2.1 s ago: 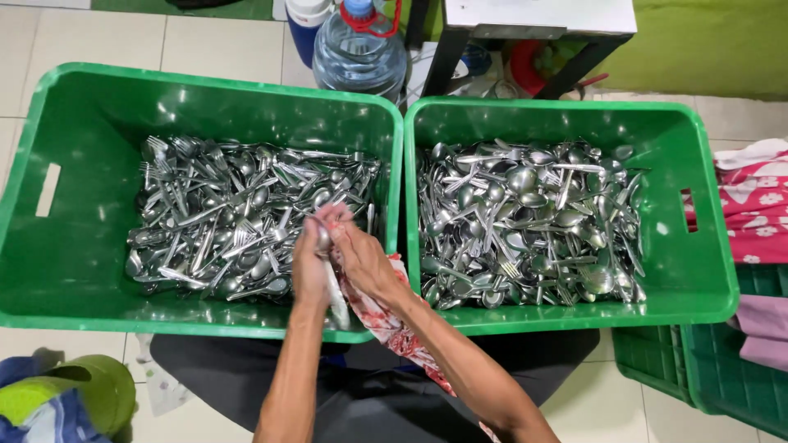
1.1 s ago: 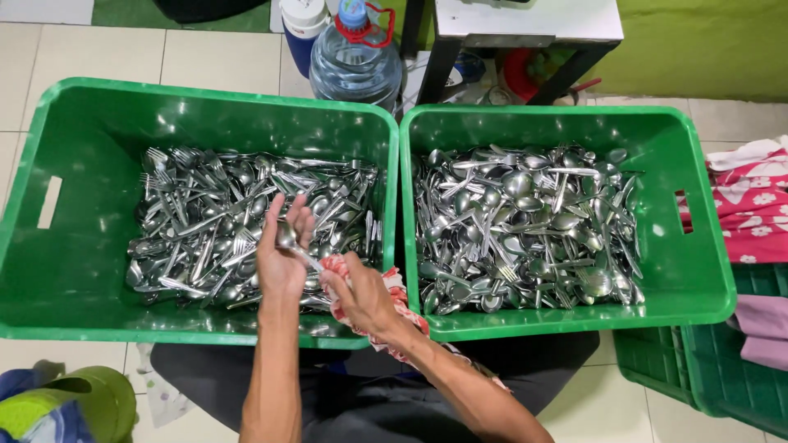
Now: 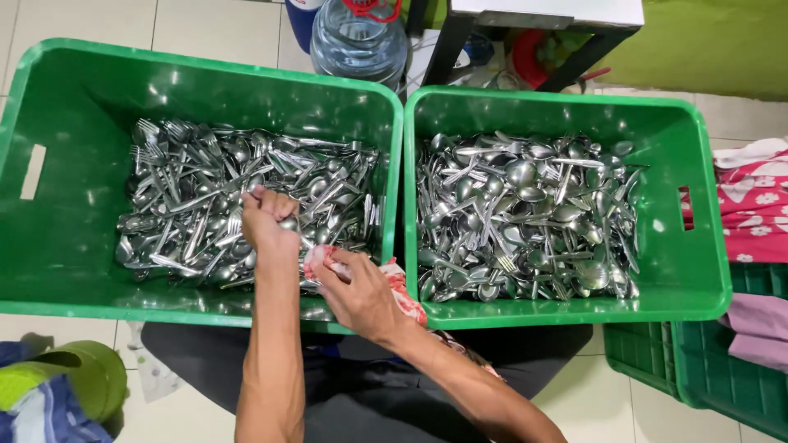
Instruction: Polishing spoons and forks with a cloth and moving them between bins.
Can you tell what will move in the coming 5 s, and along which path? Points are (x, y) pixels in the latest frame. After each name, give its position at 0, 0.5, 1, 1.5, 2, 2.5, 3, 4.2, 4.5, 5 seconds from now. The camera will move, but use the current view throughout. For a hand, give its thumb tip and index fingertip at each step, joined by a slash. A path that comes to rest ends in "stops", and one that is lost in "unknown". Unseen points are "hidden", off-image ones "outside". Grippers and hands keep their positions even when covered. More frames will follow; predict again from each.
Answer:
red and white floral cloth: (400, 295) (388, 308) (393, 312) (422, 326) (423, 325) (408, 308) (406, 297) (403, 299) (402, 311) (402, 314)
left hand: (237, 193)/(256, 192) (234, 194)/(283, 179) (283, 189)/(308, 189) (188, 193)/(200, 194) (238, 155)/(242, 150) (220, 179)/(220, 184) (214, 188)/(206, 189) (309, 223)/(316, 224) (309, 227)/(321, 229) (313, 229)/(322, 236)
right hand: (317, 283)/(315, 269) (337, 268)/(345, 279) (333, 236)/(328, 237) (320, 291)/(326, 285) (339, 297)/(326, 272) (328, 289)/(317, 267) (327, 292)/(322, 262) (366, 159)/(372, 140) (322, 211)/(316, 201) (333, 191)/(328, 184)

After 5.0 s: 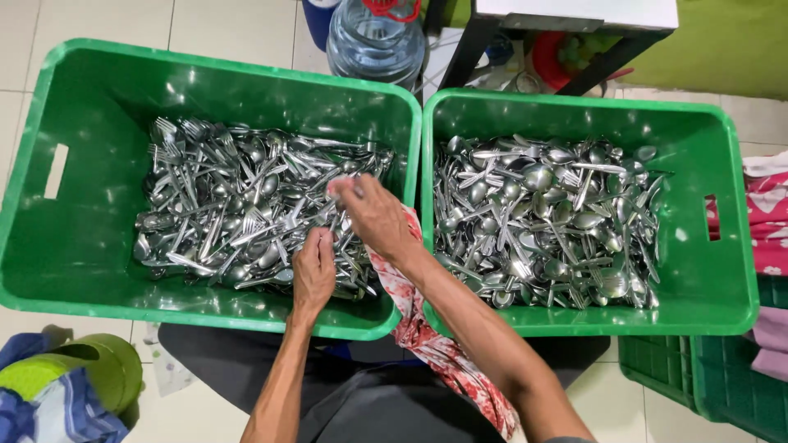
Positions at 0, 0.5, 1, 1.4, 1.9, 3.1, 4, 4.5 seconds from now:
steel fork: (330, 217) (326, 217) (334, 215) (325, 228) (314, 233) (323, 238) (334, 217) (327, 192)
left hand: (326, 235)/(335, 242) (321, 236)/(331, 240) (322, 235)/(333, 246) (320, 240)/(331, 246) (304, 249)/(319, 259) (314, 260)/(320, 265) (335, 253)/(346, 255) (318, 239)/(325, 244)
right hand: (346, 197)/(341, 190) (365, 177)/(358, 151) (362, 182)/(349, 168) (343, 217)/(327, 199) (337, 214)/(331, 203) (344, 188)/(354, 173) (352, 178)/(350, 164) (328, 217)/(320, 208)

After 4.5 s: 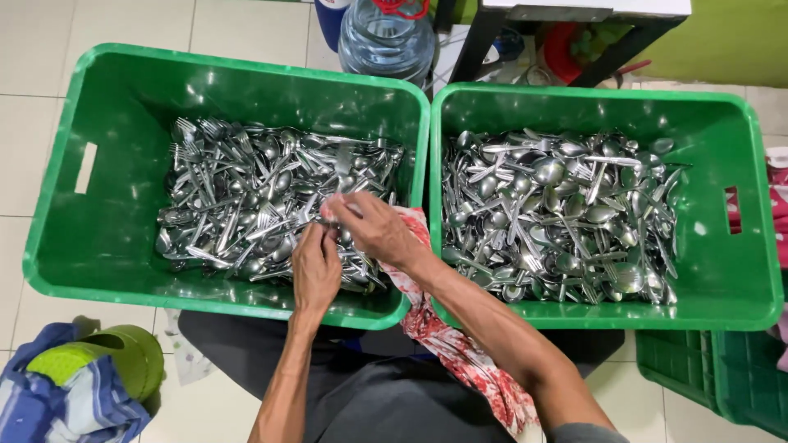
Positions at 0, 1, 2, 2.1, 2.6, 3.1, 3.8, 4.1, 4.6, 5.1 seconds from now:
red and white floral cloth: (428, 326) (423, 303) (421, 310) (425, 315) (432, 329) (419, 306) (416, 298) (411, 291) (432, 323) (433, 326)
steel fork: (340, 187) (318, 161) (247, 206) (253, 178) (356, 187) (331, 215) (361, 214) (335, 227) (323, 252) (301, 230)
left hand: (330, 234)/(338, 238) (381, 246)/(364, 228) (286, 196)/(300, 187) (291, 197)/(293, 188) (337, 223)/(352, 230) (318, 239)/(336, 244) (352, 243)/(359, 256) (317, 260)/(339, 257) (315, 256)/(329, 268) (218, 250)/(285, 248)
right hand: (340, 212)/(332, 203) (358, 173)/(365, 184) (367, 226)/(366, 222) (386, 204)/(382, 202) (345, 224)/(342, 214) (376, 172)/(369, 176) (369, 187)/(372, 187) (382, 168)/(384, 173) (342, 245)/(333, 241) (350, 235)/(341, 221)

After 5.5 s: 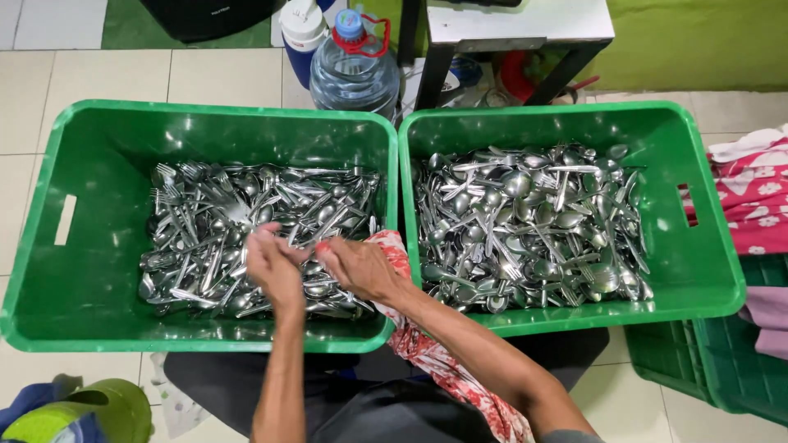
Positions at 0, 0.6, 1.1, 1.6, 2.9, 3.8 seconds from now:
red and white floral cloth: (409, 335) (399, 315) (402, 324) (398, 324) (396, 324) (388, 284)
steel fork: (256, 226) (314, 252) (304, 236) (288, 241) hidden hidden
left hand: (259, 233)/(276, 225) (305, 270)/(322, 273) (303, 239)/(294, 228) (274, 228)/(276, 218) (328, 248)/(315, 241) (263, 197)/(269, 189)
right hand: (322, 255)/(332, 258) (352, 195)/(343, 207) (314, 251)/(320, 261) (313, 266)/(320, 273) (319, 245)/(327, 268) (332, 290)/(324, 287)

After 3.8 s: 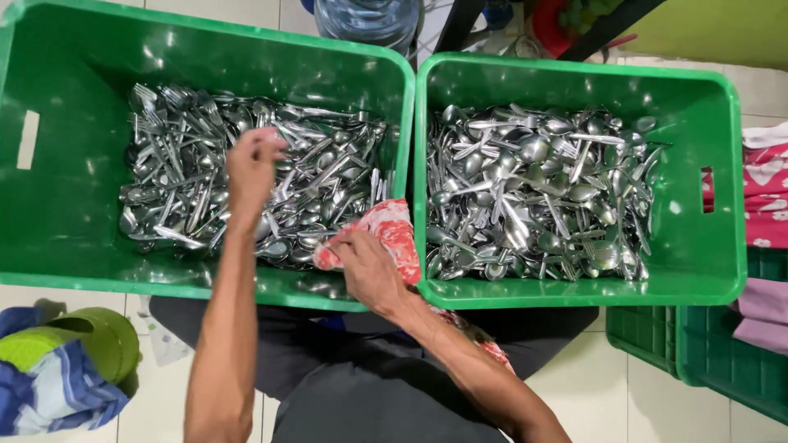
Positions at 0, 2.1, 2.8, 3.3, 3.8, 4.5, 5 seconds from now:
red and white floral cloth: (400, 252) (406, 255) (400, 251) (392, 257) (391, 282) (393, 279) (387, 283)
steel spoon: hidden hidden hidden (331, 132) (338, 139) (314, 201) (308, 221)
right hand: (340, 253)/(331, 249) (432, 129)/(431, 129) (415, 141)/(420, 142) (417, 124)/(421, 127) (342, 196)/(327, 168) (334, 207)/(322, 172) (332, 203)/(319, 186)

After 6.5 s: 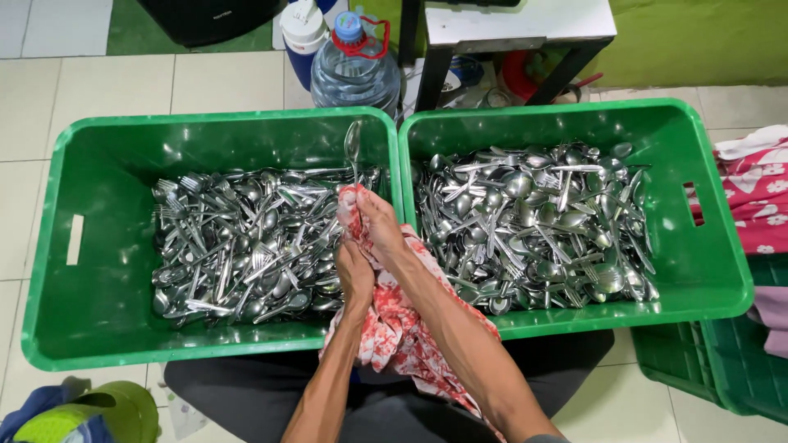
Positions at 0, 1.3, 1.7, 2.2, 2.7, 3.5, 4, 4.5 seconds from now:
steel spoon: (353, 160) (318, 224) (324, 231) (314, 238) (314, 256) (336, 224) (351, 199) (315, 233)
left hand: (350, 238)/(364, 236) (311, 244)/(325, 250) (315, 257)/(332, 259) (313, 263)/(323, 260) (310, 270)/(315, 272) (338, 246)/(335, 244) (359, 243)/(358, 233) (300, 208)/(325, 212)
right hand: (359, 193)/(352, 191) (325, 222)/(327, 223) (337, 208)/(340, 213) (314, 231)/(306, 223) (341, 210)/(331, 204) (355, 203)/(354, 210) (351, 202)/(348, 206) (323, 256)/(326, 266)

